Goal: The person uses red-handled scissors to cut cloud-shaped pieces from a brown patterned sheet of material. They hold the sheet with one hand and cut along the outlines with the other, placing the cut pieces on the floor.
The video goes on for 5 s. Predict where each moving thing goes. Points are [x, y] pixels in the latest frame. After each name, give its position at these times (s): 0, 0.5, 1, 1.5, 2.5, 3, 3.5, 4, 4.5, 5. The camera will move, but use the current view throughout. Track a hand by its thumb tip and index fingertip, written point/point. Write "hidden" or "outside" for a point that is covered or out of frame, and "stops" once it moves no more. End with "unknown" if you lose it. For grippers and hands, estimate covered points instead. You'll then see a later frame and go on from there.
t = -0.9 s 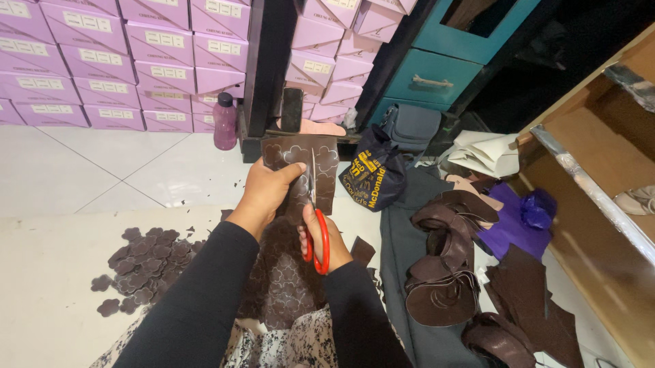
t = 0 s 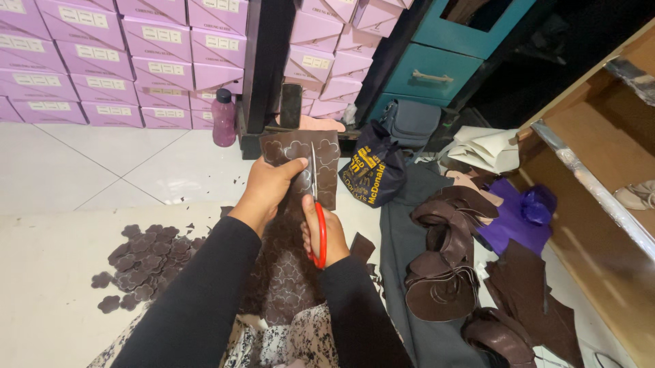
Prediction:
brown patterned sheet: [293, 206] [293, 210] [294, 213] [292, 214] [295, 215] stops
left hand: [304, 162]/[300, 154] [305, 168]/[305, 164] [307, 164]/[304, 158] [303, 162]/[298, 155] [306, 166]/[303, 163] [311, 171]/[311, 167] [307, 168]/[306, 167] [302, 163]/[301, 162] stops

